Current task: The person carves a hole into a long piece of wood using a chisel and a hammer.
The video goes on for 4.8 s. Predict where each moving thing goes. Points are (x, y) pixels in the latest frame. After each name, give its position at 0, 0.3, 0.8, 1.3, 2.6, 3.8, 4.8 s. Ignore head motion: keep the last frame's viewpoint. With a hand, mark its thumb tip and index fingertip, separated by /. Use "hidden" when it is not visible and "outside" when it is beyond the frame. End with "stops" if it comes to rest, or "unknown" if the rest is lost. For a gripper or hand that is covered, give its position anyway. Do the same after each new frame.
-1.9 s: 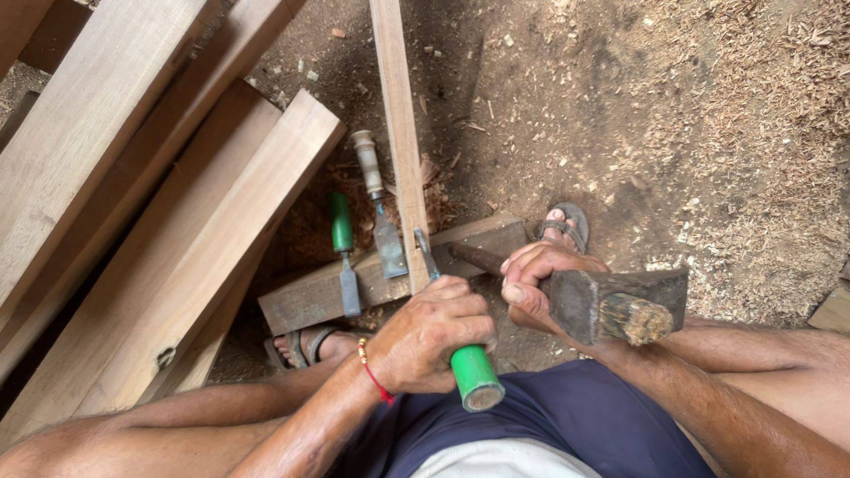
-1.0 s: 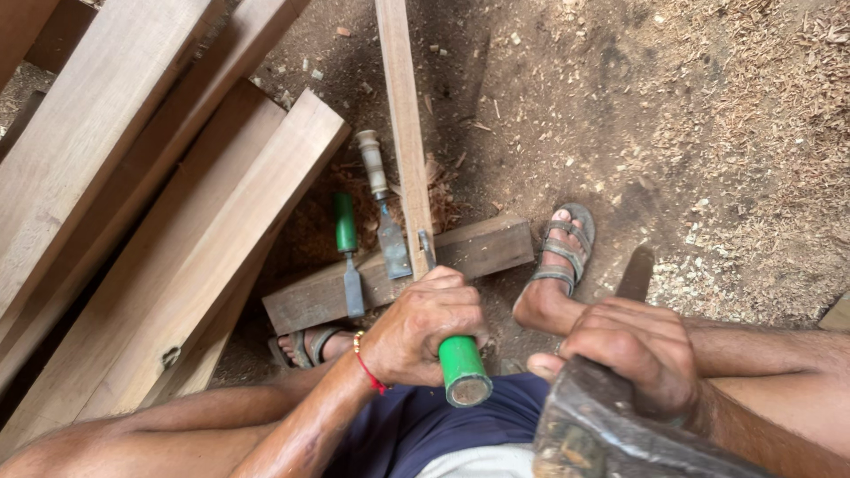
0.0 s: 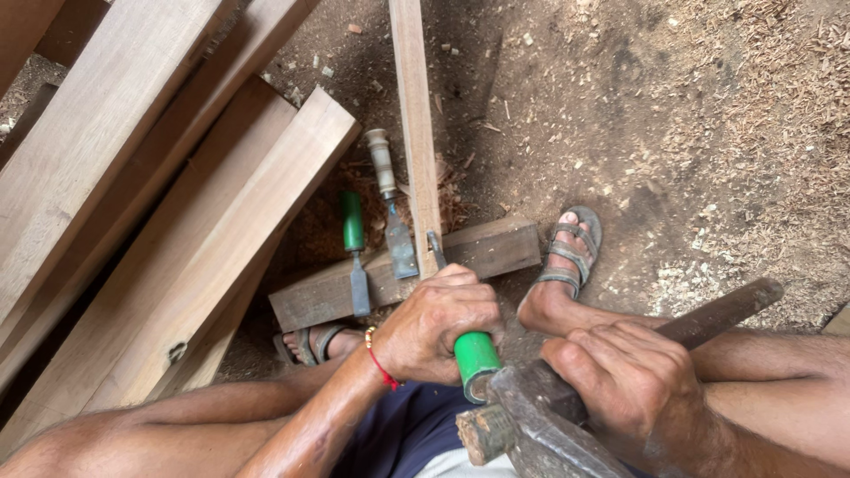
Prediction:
green-handled chisel with narrow dark blade: (469, 339) (467, 336) (461, 323) hidden (454, 352) (452, 338) (439, 343)
adze-shaped hammer with wooden handle: (591, 385) (592, 379) (592, 370) (612, 355) (752, 261) (687, 260) (589, 403)
left hand: (486, 364)/(485, 342) (489, 363)/(484, 338) (476, 350)/(488, 332) (463, 295)/(488, 265) (466, 379)/(474, 351) (463, 360)/(468, 345) (453, 364)/(454, 345)
right hand: (562, 369)/(564, 355) (553, 363)/(555, 348) (533, 363)/(553, 338) (527, 371)/(553, 322) (653, 263)/(697, 252) (583, 260)/(608, 259) (532, 383)/(537, 372)

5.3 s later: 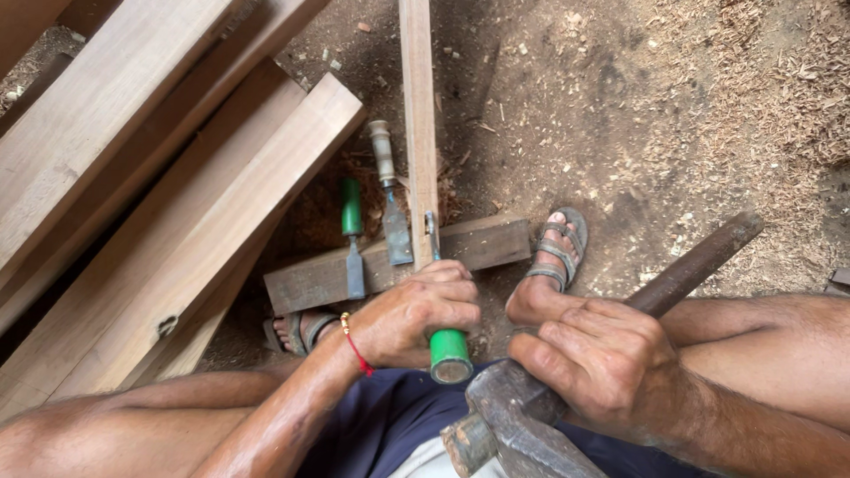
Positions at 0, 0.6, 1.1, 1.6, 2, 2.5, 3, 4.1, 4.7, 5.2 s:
green-handled chisel with narrow dark blade: (446, 333) (449, 337) (451, 339) (449, 338) (452, 339) (451, 322) (439, 290) hidden hidden (408, 234)
adze-shaped hammer with wooden handle: (578, 365) (578, 366) (578, 363) (579, 361) (573, 368) (567, 370) (577, 357) (596, 390) (531, 295) (584, 317)
left hand: (458, 361)/(460, 335) (460, 361)/(458, 337) (463, 360)/(460, 339) (464, 362)/(461, 339) (464, 362)/(460, 337) (456, 346)/(468, 325) (452, 326)/(472, 302) (427, 270)/(444, 233) (425, 273)/(445, 236) (466, 255)/(441, 234)
right hand: (535, 354)/(525, 341) (540, 355)/(526, 339) (549, 362)/(523, 336) (557, 364)/(520, 335) (536, 358)/(523, 342) (524, 356)/(521, 338) (501, 358)/(521, 329) (532, 431)/(530, 413) (465, 282)/(484, 263) (480, 316)/(506, 310)

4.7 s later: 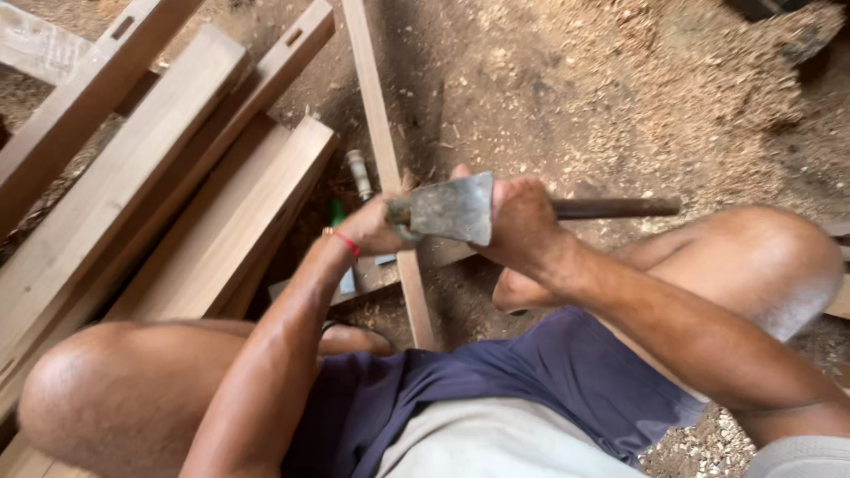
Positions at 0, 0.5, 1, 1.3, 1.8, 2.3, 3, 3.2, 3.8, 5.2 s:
green-handled chisel with narrow dark blade: hidden (406, 185) (379, 162) (388, 177) (385, 183) (409, 186) (417, 214) (418, 217) hidden (371, 166)
adze-shaped hammer with wooden handle: (505, 210) (540, 204) (541, 223) (531, 211) (530, 207) (528, 184) (518, 232) (520, 228) (510, 216) (522, 244)
left hand: (428, 237)/(440, 205) (452, 195)/(431, 183) (398, 184)/(396, 160) (407, 199)/(405, 179) (398, 208)/(396, 187) (419, 213)/(427, 194) (430, 242)/(444, 195) (430, 246)/(444, 214) (428, 235)/(440, 207) (404, 165)/(393, 158)
right hand: (452, 210)/(464, 191) (465, 222)/(484, 214) (483, 231)/(493, 235) (477, 225)/(492, 229) (473, 221)/(488, 226) (472, 204)/(495, 213) (478, 255)/(493, 211) (460, 269)/(481, 216) (460, 211)/(467, 194) (470, 254)/(488, 252)

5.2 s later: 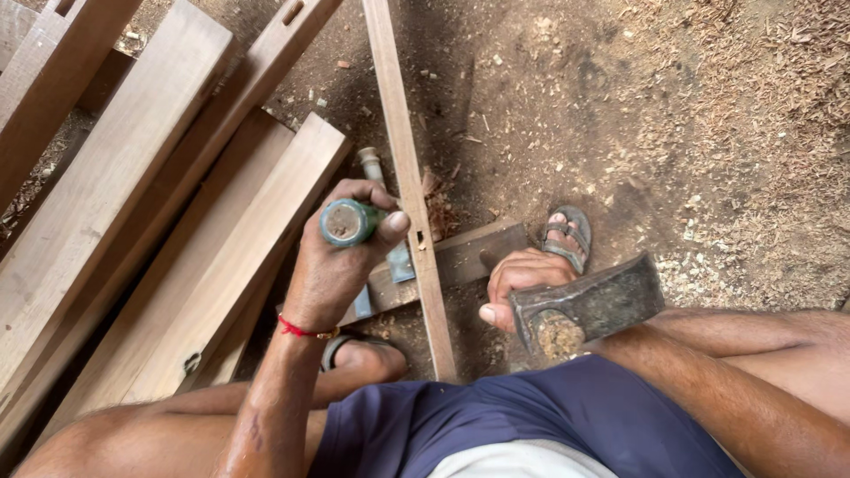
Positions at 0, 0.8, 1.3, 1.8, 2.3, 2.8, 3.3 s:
green-handled chisel with narrow dark blade: (365, 222) (346, 250) (351, 256) (359, 268) hidden hidden hidden
adze-shaped hammer with wooden handle: (551, 305) (554, 258) (551, 271) (542, 265) (484, 238) (498, 248) (481, 313)
left hand: (407, 219)/(392, 208) (363, 263)/(350, 244) (367, 278)/(353, 259) (384, 288)/(371, 274) (395, 264)/(393, 247) (400, 268)/(405, 252) (413, 266)/(418, 238)
right hand: (488, 316)/(510, 311) (490, 274)/(505, 275) (480, 293)/(500, 286) (475, 290)/(489, 281) (405, 242)/(389, 219) (416, 249)/(399, 228) (419, 294)/(428, 300)

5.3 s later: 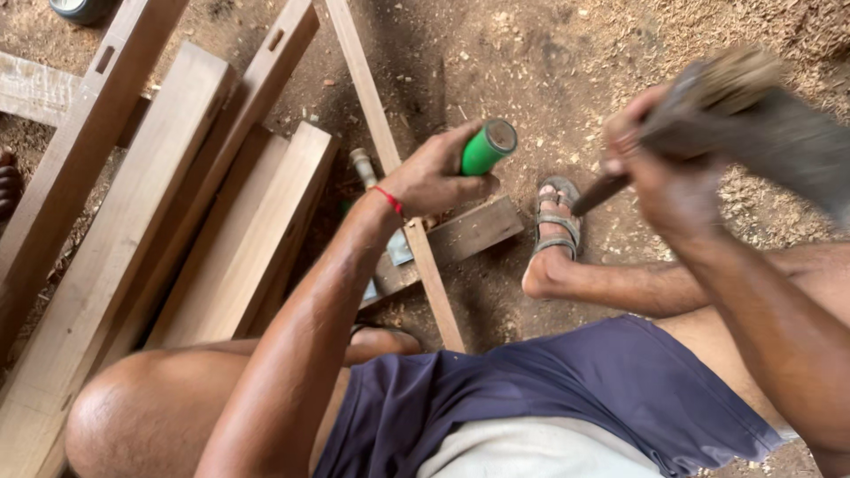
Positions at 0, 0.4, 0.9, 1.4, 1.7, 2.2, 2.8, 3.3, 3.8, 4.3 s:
green-handled chisel with narrow dark blade: (467, 159) (542, 159) (556, 155) (557, 165) (551, 167) (531, 175) (460, 207) hidden hidden hidden
adze-shaped hammer with wooden handle: (684, 133) (765, 140) (775, 143) (772, 134) (630, 145) (569, 177) (591, 209) (531, 203) (508, 205) (490, 221)
left hand: (492, 191)/(504, 135) (515, 203)/(538, 154) (515, 202)/(538, 167) (510, 209)/(539, 172) (509, 210)/(535, 180) (476, 215)/(512, 172) (447, 225)/(470, 191) (448, 235)/(454, 179) (432, 229)/(439, 183) (416, 228)/(422, 195)
right hand: (630, 130)/(641, 127) (828, 81)/(824, 90) (783, 90)/(789, 109) (727, 91)/(739, 101) (578, 156)/(600, 135) (542, 191)/(548, 171) (510, 219)/(520, 190) (472, 237)/(482, 207) (441, 226)/(454, 196) (425, 239)/(439, 215)

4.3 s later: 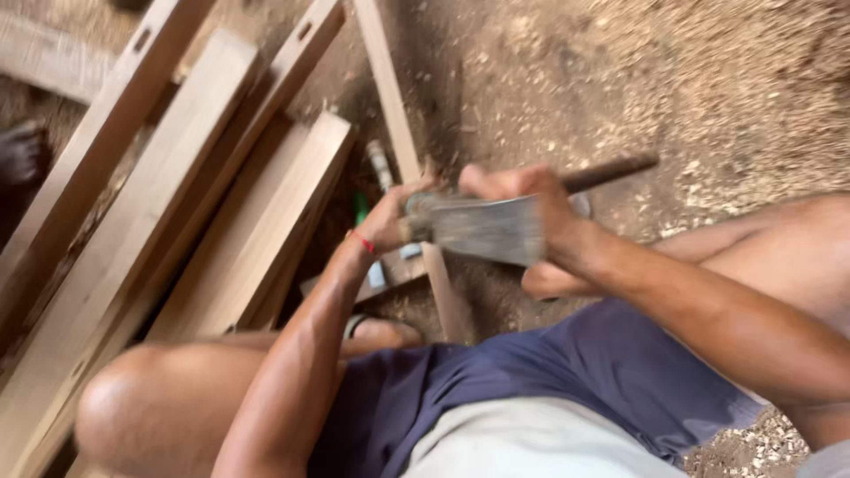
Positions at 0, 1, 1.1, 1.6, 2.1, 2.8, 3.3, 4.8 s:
green-handled chisel with narrow dark blade: hidden (380, 141) (365, 175) (365, 184) (348, 193) stops
adze-shaped hammer with wooden handle: (511, 206) (569, 126) (569, 126) (559, 139) (550, 134) (557, 144) (555, 155) (554, 161)
green-handled chisel with flat steel blade: (369, 244) (369, 244) (369, 244) (369, 244) (384, 220) (443, 137) (394, 139) (403, 177)
left hand: (433, 214)/(440, 183) (398, 142)/(379, 113) (382, 167)/(368, 141) (368, 203)/(370, 195) (388, 219)/(359, 207) (449, 190)/(453, 150) (463, 164)/(456, 141) (459, 200)/(487, 165)
right hand: (447, 219)/(461, 197) (529, 135)/(528, 136) (528, 138)/(528, 138) (522, 151)/(521, 144) (516, 148)/(517, 141) (519, 156)/(519, 147) (518, 168)/(517, 159) (516, 178)/(514, 166)

